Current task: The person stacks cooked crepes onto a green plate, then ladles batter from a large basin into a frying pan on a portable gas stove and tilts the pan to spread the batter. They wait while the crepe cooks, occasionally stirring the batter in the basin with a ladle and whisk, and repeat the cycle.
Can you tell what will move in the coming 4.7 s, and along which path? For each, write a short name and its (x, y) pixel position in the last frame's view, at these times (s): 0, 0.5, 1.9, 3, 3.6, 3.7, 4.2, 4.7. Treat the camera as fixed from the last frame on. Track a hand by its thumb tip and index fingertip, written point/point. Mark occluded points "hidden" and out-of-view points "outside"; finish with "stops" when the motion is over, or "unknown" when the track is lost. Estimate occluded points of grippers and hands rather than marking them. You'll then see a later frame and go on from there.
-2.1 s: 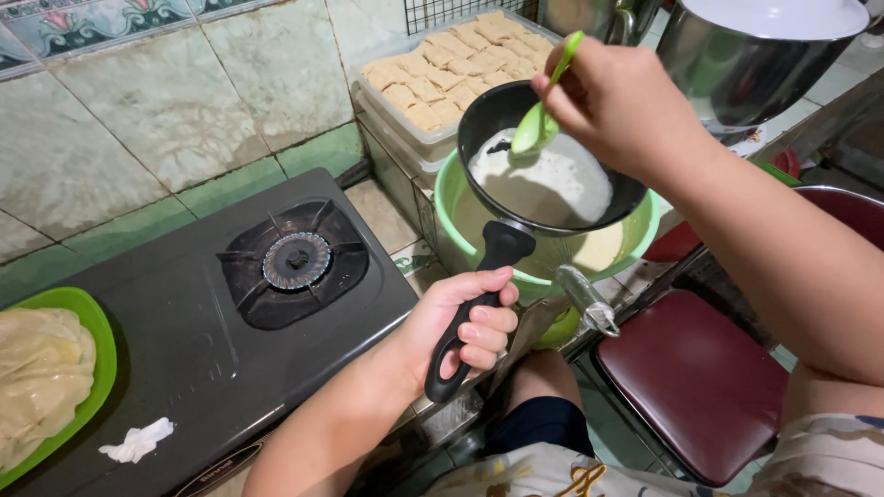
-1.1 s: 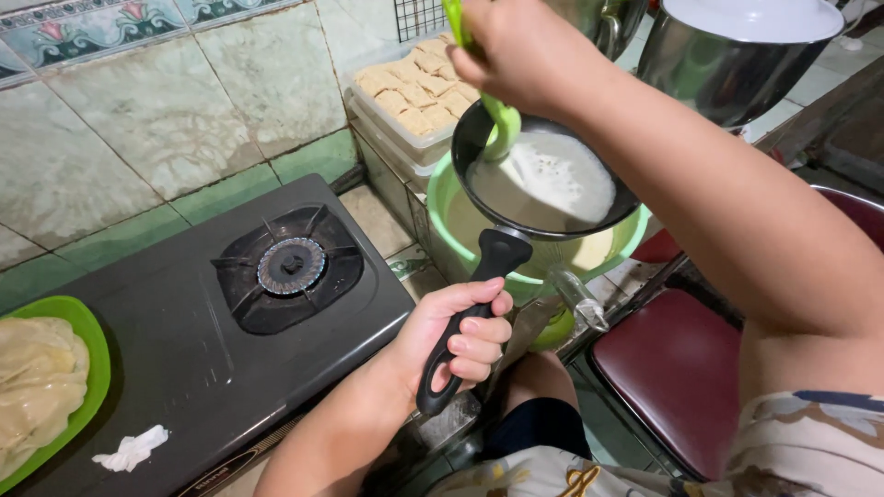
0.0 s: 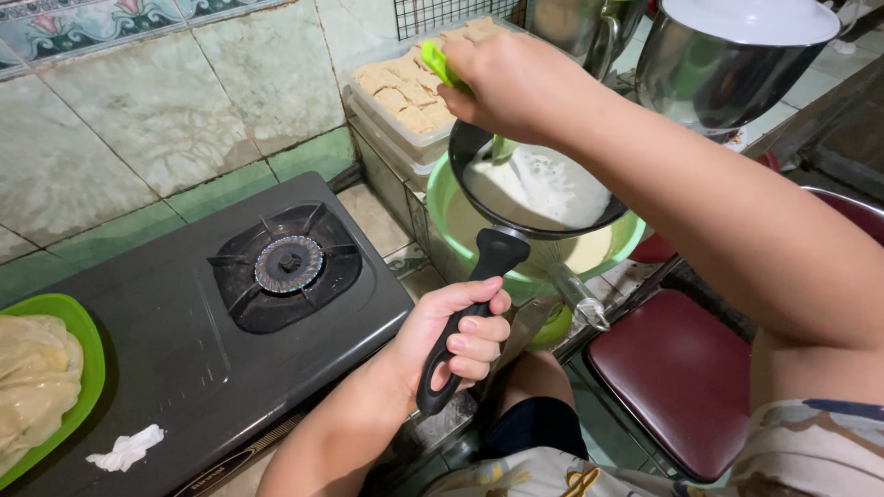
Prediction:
black frying pan: (539, 170) (535, 170) (545, 181) (540, 182) (536, 185) (535, 184) (418, 150) (220, 259)
green plastic ladle: (478, 110) (474, 112) (523, 107) (523, 113) (502, 112) (497, 114) (605, 29) (618, 181)
left hand: (490, 283)/(487, 305) (488, 282)/(483, 306) (474, 301)/(470, 322) (475, 303)/(471, 325) (471, 309)/(466, 331) (469, 308)/(465, 332) (355, 313)/(353, 339) (277, 379)/(289, 392)
right hand: (443, 93)/(457, 66) (445, 101)/(469, 79) (526, 55)/(531, 49) (502, 64)/(527, 61) (480, 61)/(505, 58) (473, 68)/(500, 64) (634, 6)/(625, 21) (644, 163)/(650, 162)

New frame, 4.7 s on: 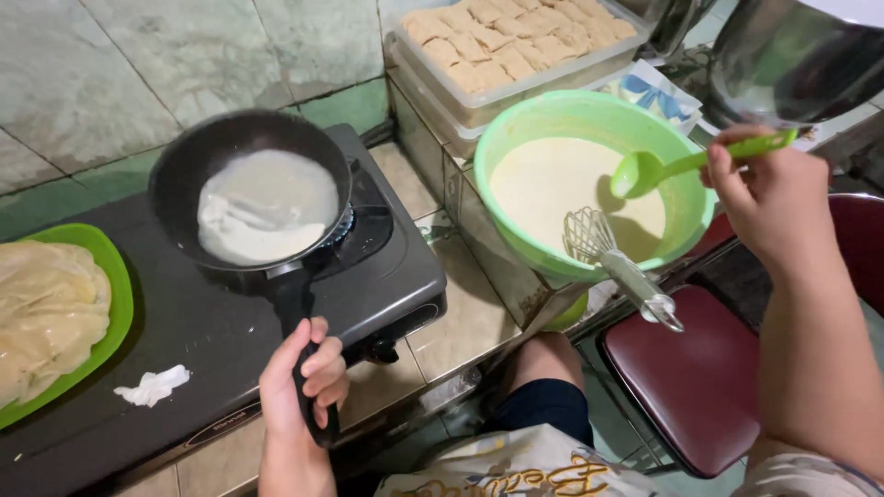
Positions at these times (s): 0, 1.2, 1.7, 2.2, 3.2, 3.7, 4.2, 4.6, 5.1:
black frying pan: (253, 197) (302, 205) (298, 206) (303, 203) (283, 199) stops
green plastic ladle: (684, 164) (680, 241) (679, 246) (677, 252) (658, 256) (643, 264) (636, 260) stops
left hand: (303, 325)/(313, 339) (331, 295)/(338, 307) (337, 297)/(342, 303) (319, 299)/(359, 291) (313, 346)/(350, 345) (311, 357)/(318, 354) (324, 357)/(332, 354) (339, 359)/(347, 366) (343, 372)/(351, 377)
right hand: (719, 147)/(724, 147) (737, 255)/(714, 253) unknown

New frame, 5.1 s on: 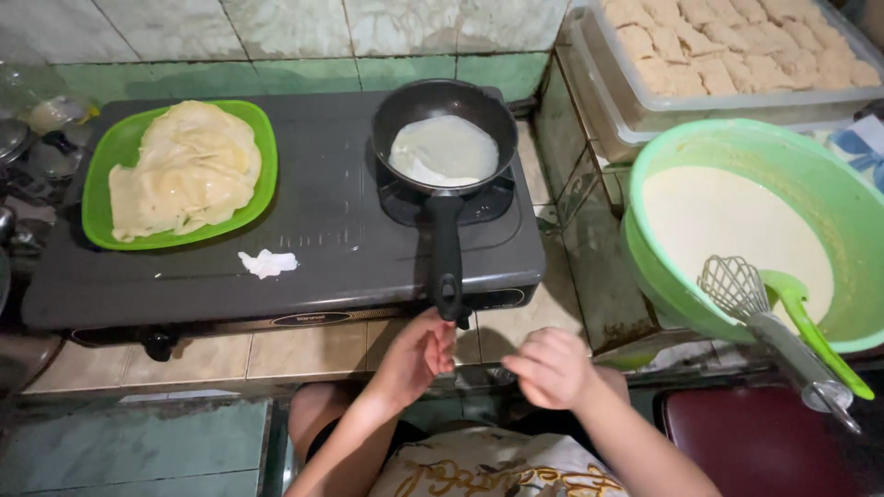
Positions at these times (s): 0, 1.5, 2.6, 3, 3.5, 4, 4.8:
thin cooked crepe: (193, 162) (193, 162) (186, 152) (186, 144) (198, 128) (193, 122) (179, 125)
left hand: (436, 318)/(442, 325) (427, 351)/(445, 342) (183, 223)/(173, 215) (166, 195)/(163, 197) (149, 131)/(149, 131) (136, 124)/(132, 115) (143, 155)/(130, 138)
right hand: (521, 372)/(510, 356) (468, 361)/(451, 349) (240, 192)/(227, 182) (225, 184)/(226, 182) (217, 129)/(224, 130) (216, 105)/(203, 105) (189, 112)/(159, 89)

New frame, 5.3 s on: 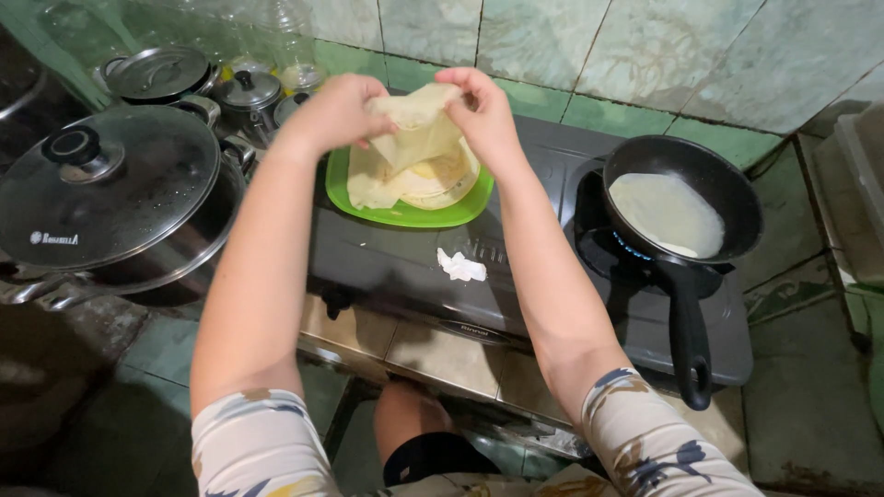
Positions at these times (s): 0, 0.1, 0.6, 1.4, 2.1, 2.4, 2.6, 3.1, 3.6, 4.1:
thin cooked crepe: (416, 124) (412, 127) (411, 133) (424, 138) (421, 140) (423, 137) (428, 134) (429, 138) (430, 138) (422, 141)
left hand: (392, 127)/(386, 117) (384, 125)/(376, 116) (365, 100)/(364, 85) (401, 115)/(398, 96) (410, 110)/(409, 106) (416, 94)/(415, 92) (419, 90)/(419, 86) (399, 106)/(411, 83) (411, 124)/(408, 103) (384, 139)/(396, 119)
right hand: (446, 105)/(438, 78) (445, 101)/(439, 73) (455, 117)/(457, 92) (451, 120)/(453, 109) (446, 121)/(446, 109) (447, 124)/(448, 106) (455, 116)/(457, 103) (469, 125)/(466, 116) (471, 126)/(465, 120) (462, 162)/(445, 135)

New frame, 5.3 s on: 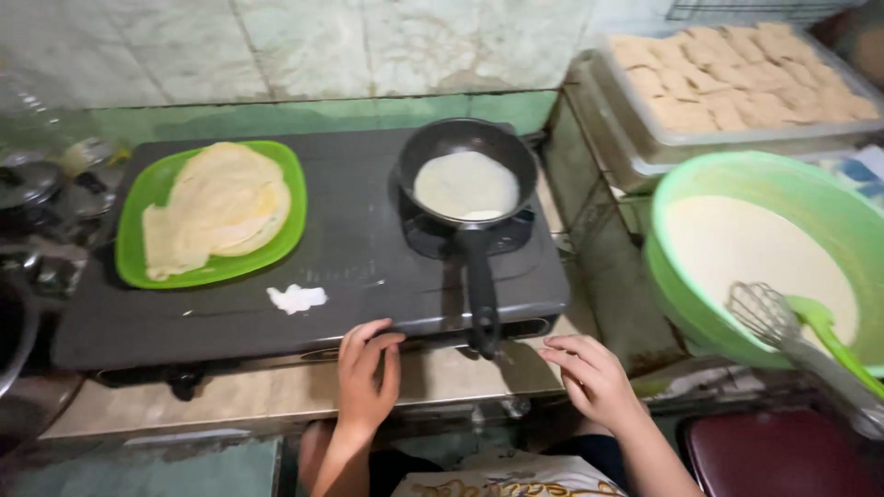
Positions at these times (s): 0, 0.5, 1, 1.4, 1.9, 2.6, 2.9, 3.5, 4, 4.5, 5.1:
left hand: (390, 344)/(395, 337) (435, 341)/(440, 332) (434, 341)/(439, 334) (437, 347)/(443, 340) (448, 354)/(453, 345) (462, 342)/(459, 329) (480, 327)/(469, 279) stops
right hand: (566, 368)/(545, 352) (603, 379)/(583, 361) (599, 376)/(580, 359) (597, 376)/(578, 359) (598, 377)/(578, 359) (542, 346)/(534, 327) (518, 335)/(510, 296) (507, 340)/(496, 304) (499, 342)/(491, 304) (494, 343)/(482, 307) (489, 344)/(478, 305)

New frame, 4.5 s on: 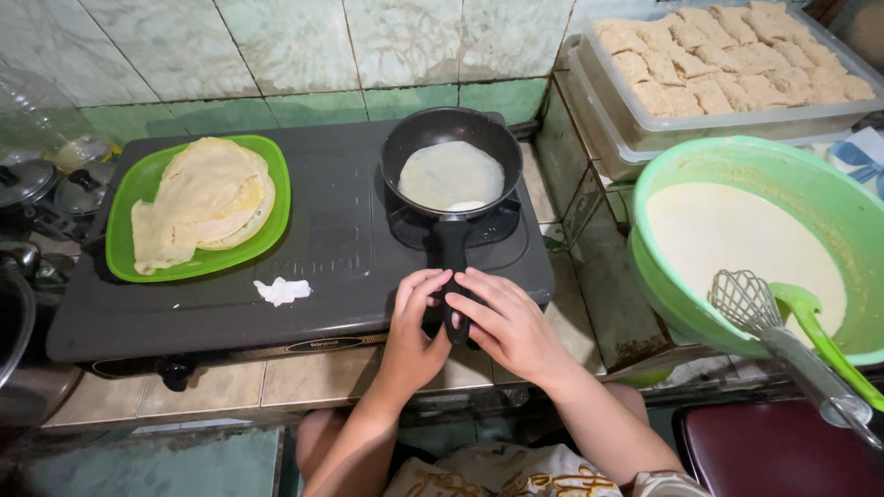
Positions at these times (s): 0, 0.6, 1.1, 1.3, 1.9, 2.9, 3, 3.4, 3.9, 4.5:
green plastic ladle: (822, 341) (822, 341) (822, 341) (822, 341) (822, 341) (813, 324) (817, 328) (881, 285) (783, 217) (838, 190)
metal whisk: (779, 342) (779, 342) (779, 342) (779, 342) (779, 342) (793, 339) (784, 336) (715, 277) (709, 273) (718, 278)
left hand: (454, 313)/(448, 271) (451, 313)/(444, 271) (422, 320)/(413, 271) (437, 350)/(444, 324) (658, 390)/(682, 354) (784, 378)/(827, 348) (778, 374)/(816, 343) (724, 314)/(733, 274) (732, 294)/(718, 272) (743, 305)/(727, 279)
right hand: (468, 330)/(452, 294) (462, 330)/(448, 293) (475, 328)/(462, 291) (524, 351)/(513, 324) outside (818, 393)/(823, 355) (828, 387)/(834, 351) outside (839, 228)/(823, 224) outside

